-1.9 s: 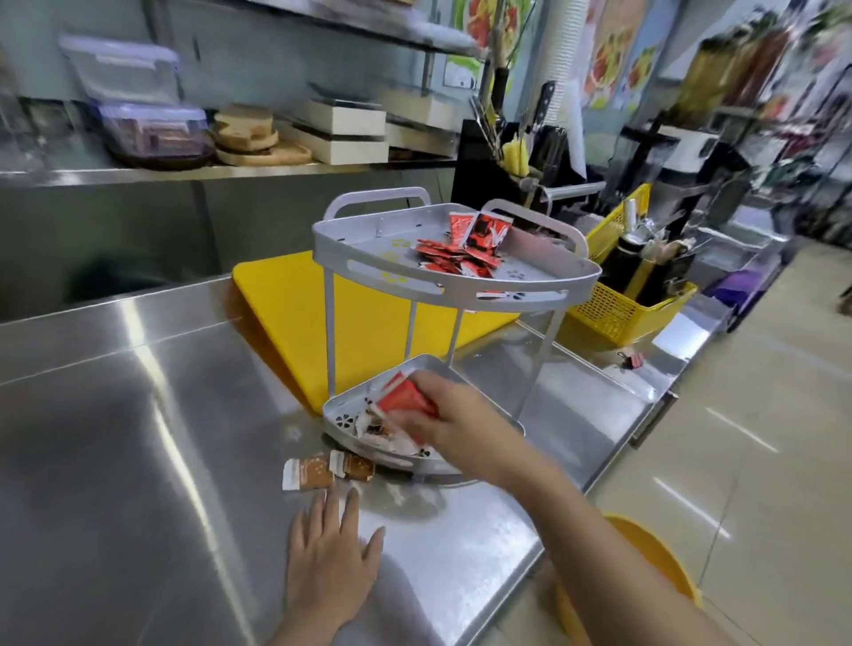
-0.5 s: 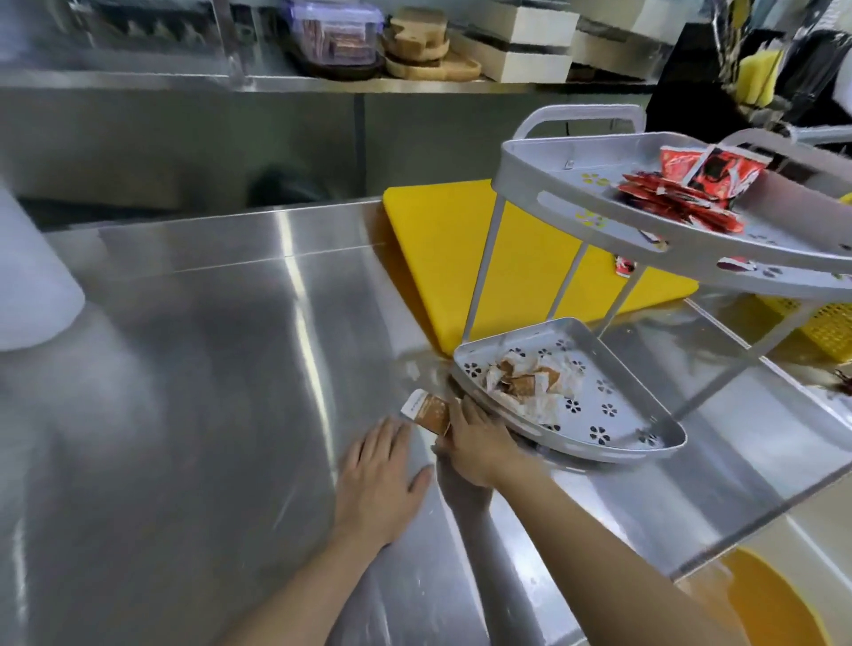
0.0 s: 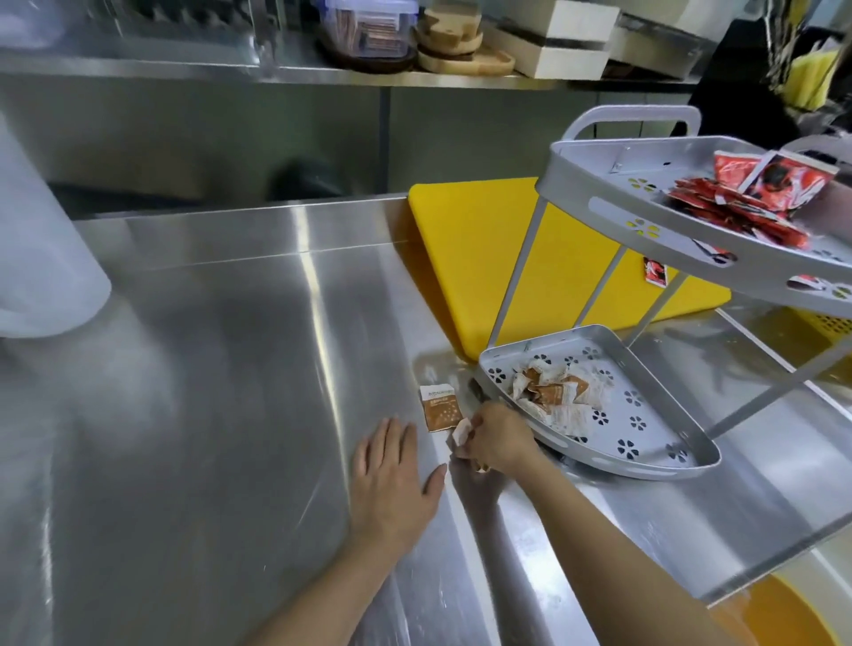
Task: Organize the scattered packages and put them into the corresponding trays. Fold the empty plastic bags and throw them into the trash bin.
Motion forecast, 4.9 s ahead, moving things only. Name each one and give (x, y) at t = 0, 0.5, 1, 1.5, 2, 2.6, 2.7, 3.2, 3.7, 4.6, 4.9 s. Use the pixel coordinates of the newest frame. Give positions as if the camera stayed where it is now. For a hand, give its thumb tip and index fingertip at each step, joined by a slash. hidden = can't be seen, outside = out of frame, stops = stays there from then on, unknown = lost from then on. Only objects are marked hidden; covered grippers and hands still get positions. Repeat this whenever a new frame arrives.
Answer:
brown and white sachet: (466, 441) (432, 436) (462, 426) (555, 413) hidden hidden hidden hidden hidden hidden hidden
brown and white sachet: (439, 406) (438, 399) (468, 389) hidden hidden hidden hidden hidden hidden hidden hidden
clear plastic bag: (21, 553) (21, 553) (21, 553) (21, 553) (21, 553) (21, 553) outside outside outside outside outside
left hand: (439, 466)/(409, 440) (434, 460)/(401, 439) (433, 464)/(403, 441) (432, 470)/(402, 452) (314, 462)/(293, 422) outside outside outside outside outside outside
right hand: (457, 445)/(474, 440) (425, 404)/(450, 381) (445, 395)/(458, 384) (571, 399)/(602, 406) (362, 404)/(390, 350) (7, 602)/(56, 544) outside/(48, 542) (69, 591)/(65, 585) (165, 550)/(176, 556) (187, 549)/(188, 555) (189, 567)/(187, 555)

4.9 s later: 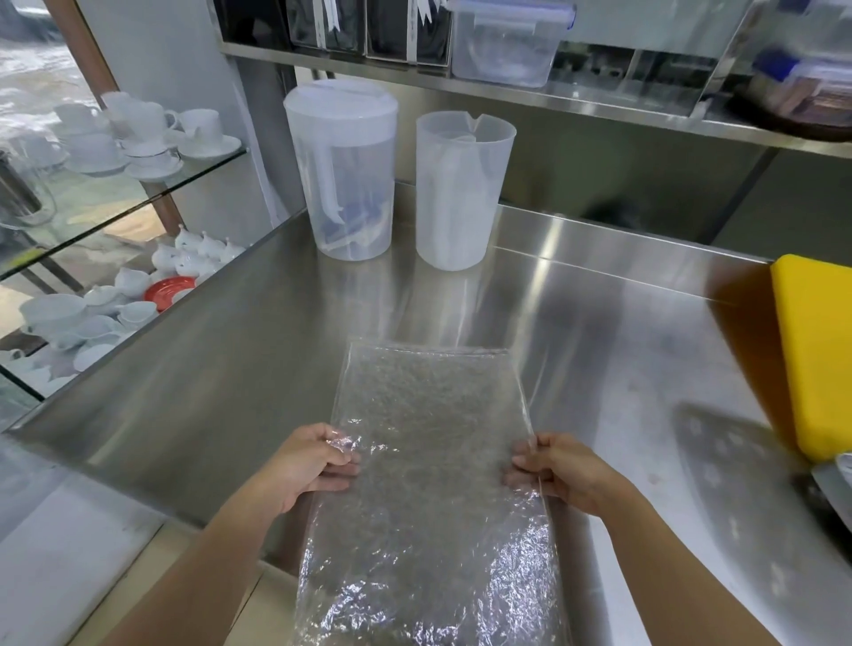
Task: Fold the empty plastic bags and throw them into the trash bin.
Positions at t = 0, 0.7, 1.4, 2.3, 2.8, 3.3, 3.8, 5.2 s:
clear plastic bag: (430, 490) (508, 341) (567, 416) (650, 396) (604, 388) (571, 374) (581, 448) (651, 442)
left hand: (350, 458)/(352, 443) (388, 322)/(388, 304) (475, 317)/(476, 290) (576, 197)/(612, 170) (594, 324)/(548, 323) (524, 351)/(522, 337) (479, 360)/(516, 369) (637, 422)/(625, 391)
right hand: (510, 464)/(513, 455) (610, 354)/(616, 346) (726, 384)/(713, 384) (750, 396)/(762, 395) (659, 384)/(657, 378) (647, 399)/(634, 382) (688, 416)/(682, 415) (687, 459)/(676, 442)

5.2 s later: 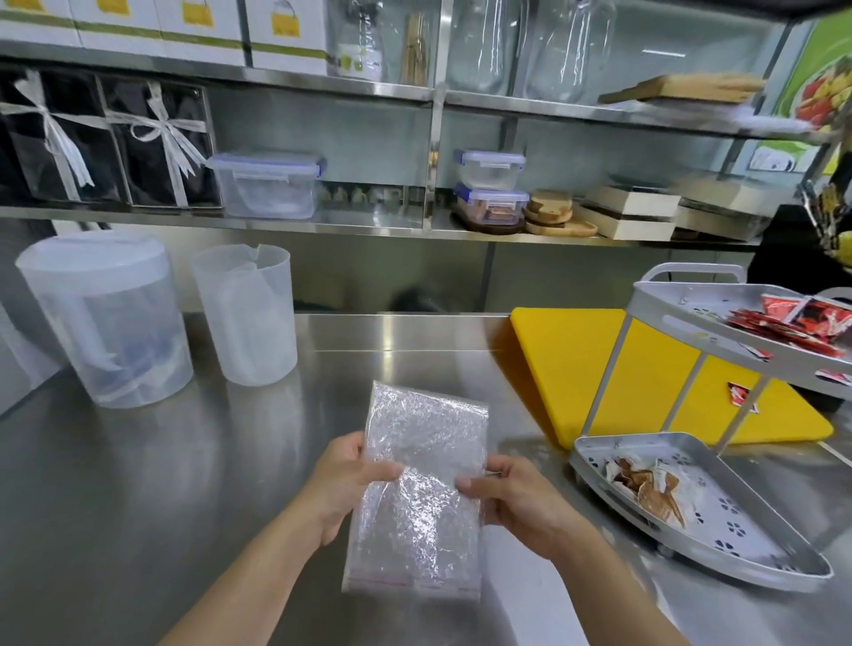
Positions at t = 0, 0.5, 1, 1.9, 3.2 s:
clear plastic bag: (419, 487) (426, 487) (435, 513) (480, 517) outside
left hand: (411, 474)/(402, 451) (381, 481)/(384, 465) (371, 470)/(392, 459) (457, 527)/(440, 515) outside
right hand: (452, 489)/(445, 479) (457, 484)/(459, 480) (492, 486)/(474, 485) (511, 542)/(521, 508) outside

